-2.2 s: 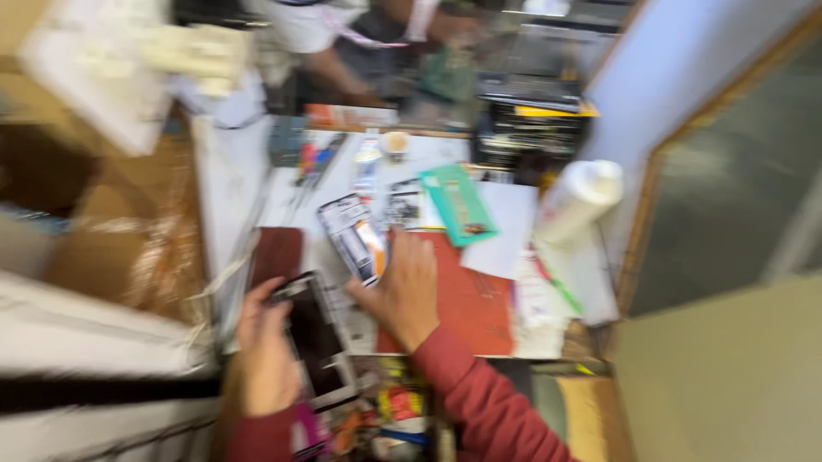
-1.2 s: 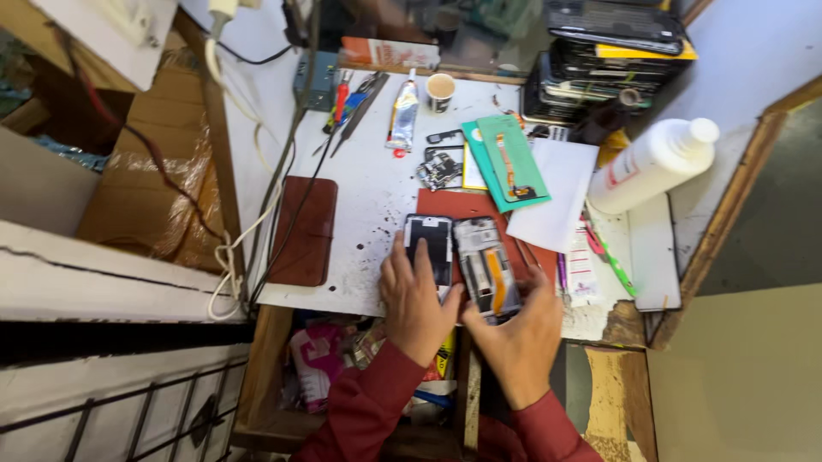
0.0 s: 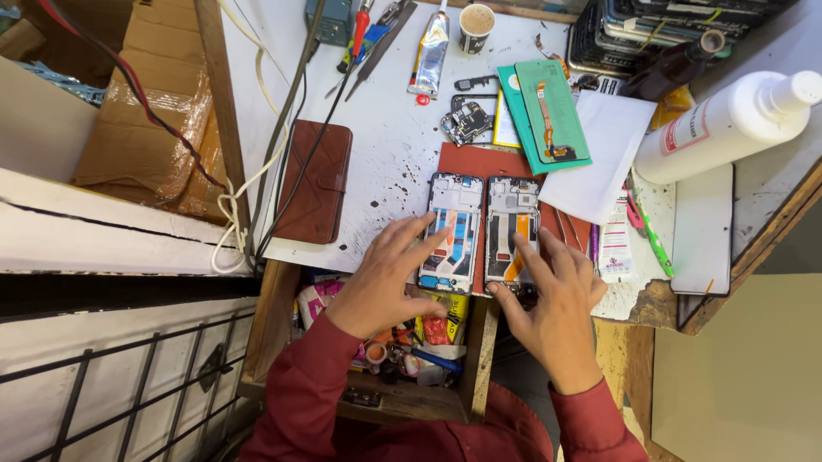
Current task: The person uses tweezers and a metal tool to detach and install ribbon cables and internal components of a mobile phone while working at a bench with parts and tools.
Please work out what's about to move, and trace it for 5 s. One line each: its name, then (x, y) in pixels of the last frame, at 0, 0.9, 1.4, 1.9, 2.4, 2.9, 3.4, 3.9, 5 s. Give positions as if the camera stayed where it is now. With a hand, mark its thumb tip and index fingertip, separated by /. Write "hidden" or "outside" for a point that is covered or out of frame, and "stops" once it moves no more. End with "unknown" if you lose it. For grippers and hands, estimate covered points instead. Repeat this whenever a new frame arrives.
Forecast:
phone frame with blue tape strips: (451, 234) (429, 219) stops
phone frame with orange ribbon cable: (511, 231) (490, 228) stops
metal tweezers: (566, 228) (579, 236) (617, 283) (504, 304) (474, 301) (471, 296) (460, 301) (444, 313) (458, 314)
left hand: (445, 312)/(446, 231) (454, 300)/(450, 238) (453, 301)/(445, 241) (446, 297)/(435, 230) (443, 292)/(425, 214) (441, 291)/(425, 213) (437, 288)/(423, 211) (435, 285)/(424, 211) (431, 274)/(440, 253)
right hand: (491, 290)/(518, 237) (577, 242)/(592, 250) (619, 307)/(598, 276) (475, 294)/(477, 274) (454, 291)/(456, 274) (451, 288)/(453, 272) (445, 289)/(445, 275) (441, 288)/(440, 273) (448, 291)/(450, 276)

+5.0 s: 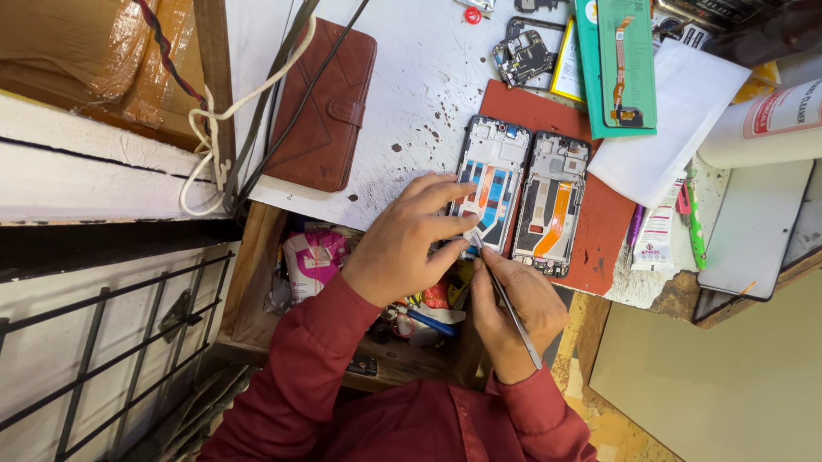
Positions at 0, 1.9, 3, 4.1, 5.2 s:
metal tweezers: (510, 308) hidden (471, 256) (481, 219) (464, 236)
clear plastic film with blue tab: (443, 231) hidden (470, 211) hidden hidden
right hand: (480, 264)/(488, 250) (526, 263)/(532, 242) (488, 252)/(495, 201) (482, 225)/(501, 180) (470, 246)/(482, 174)

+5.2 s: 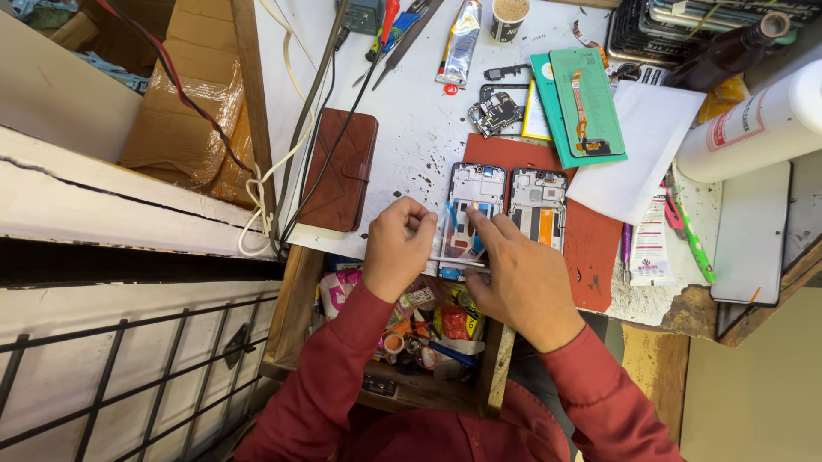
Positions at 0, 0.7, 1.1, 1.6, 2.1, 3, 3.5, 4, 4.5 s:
phone frame with orange ribbon cable: (537, 221) (537, 221) (537, 221) (537, 221) (537, 221) (537, 221) (568, 235) (554, 231) (545, 232)
metal tweezers: (462, 263) (462, 282) (461, 283) (568, 297) (626, 236) (714, 337) (574, 304) stops
clear plastic film with blue tab: hidden hidden (418, 282) (413, 182) (432, 171) (476, 147) stops
left hand: (435, 215)/(428, 223) (420, 266)/(414, 278) (411, 298)/(408, 311) (396, 159)/(400, 159) (421, 94)/(401, 116) (487, 223)/(489, 202) (559, 220)/(562, 217) (552, 237)/(558, 229) (554, 248)/(560, 240)
right hand: (470, 272)/(470, 209) (481, 284)/(483, 232) (483, 284)/(481, 232) (545, 281)/(554, 258) (603, 232)/(622, 218) (731, 331)/(675, 321) (558, 304)/(571, 277) (548, 302)/(565, 274) (548, 302)/(565, 274)

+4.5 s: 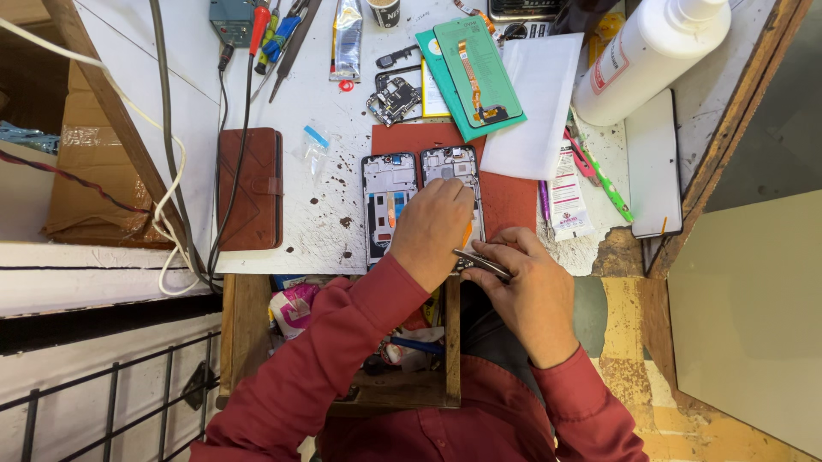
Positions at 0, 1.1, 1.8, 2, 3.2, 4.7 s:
phone frame with orange ribbon cable: (455, 205) (453, 208) (436, 211) stops
metal tweezers: (488, 266) (490, 270) (495, 68) (511, 60) outside (523, 248)
green display panel with green sleeve: (471, 77) (471, 77) (461, 65) (452, 65) outside hidden
left hand: (462, 220)/(464, 210) (449, 237)/(460, 196) (458, 71)/(420, 49) (450, 70)/(413, 42) (317, 187)/(290, 151) (435, 279)/(420, 241)
right hand: (467, 274)/(477, 243) (467, 276)/(481, 242) (478, 102)/(508, 65) (481, 97)/(508, 66) outside (482, 253)/(483, 242)

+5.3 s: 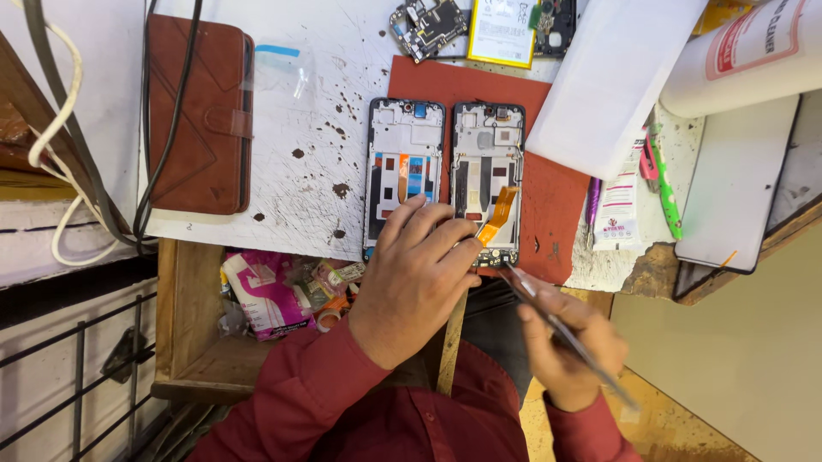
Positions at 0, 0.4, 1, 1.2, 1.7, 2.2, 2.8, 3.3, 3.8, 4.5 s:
phone frame with orange ribbon cable: (485, 184) (491, 183) (487, 185) (488, 184) (486, 185) (488, 181) (492, 186) (507, 184) (516, 184) (518, 187)
metal tweezers: (565, 334) (520, 341) (537, 340) (530, 338) (505, 318) (496, 309) (544, 345) (587, 342) (585, 344) (566, 333)
left hand: (480, 282)/(477, 245) (483, 278)/(479, 244) (489, 273)/(485, 246) (490, 274)/(484, 248) (489, 272)/(482, 251) (492, 270)/(490, 242) (478, 273)/(485, 239) (517, 274)/(528, 252) (515, 263)/(516, 258) (539, 258)/(549, 246)
right hand: (531, 299)/(552, 293) (492, 303)/(514, 304) (512, 300)/(534, 303) (507, 297)/(529, 302) (489, 287)/(497, 291) (479, 285)/(488, 287) (521, 313)/(543, 303) (565, 307)/(585, 302) (564, 307)/(585, 308) (552, 285)/(577, 289)

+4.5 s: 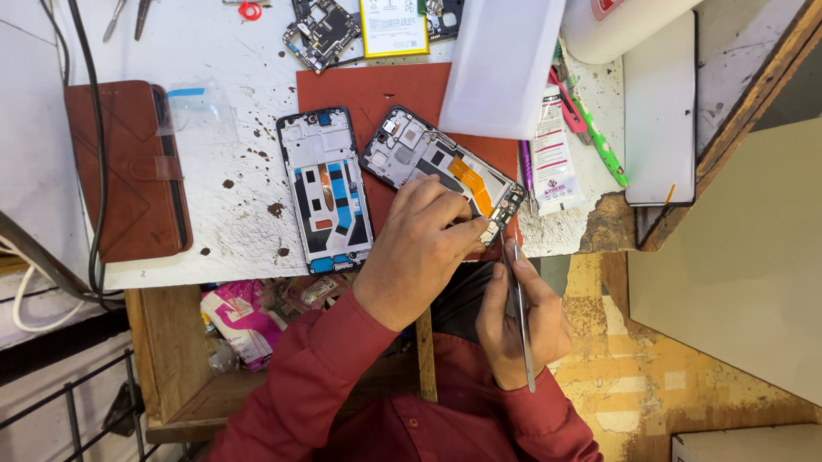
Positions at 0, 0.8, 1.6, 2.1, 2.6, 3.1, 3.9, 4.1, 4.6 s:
phone frame with orange ribbon cable: (443, 173) (439, 176) (433, 184) (439, 185) (432, 205) (394, 207) (372, 190) stops
metal tweezers: (520, 308) (489, 300) (513, 297) (524, 307) (634, 275) (536, 263) (536, 212) (534, 202) (536, 193)
left hand: (475, 238)/(482, 225) (479, 243)/(483, 227) (498, 241)/(475, 229) (502, 241)/(485, 228) (464, 278)/(459, 264) (413, 291)/(386, 240) (402, 281)/(343, 205) (404, 282)/(344, 204) (404, 279)/(338, 199)
right hand: (500, 263)/(521, 261) (489, 262)/(487, 247) (505, 262)/(492, 256) (510, 270)/(511, 262) (568, 255)/(569, 231) (471, 273)/(472, 250) (487, 231)/(480, 221) stops

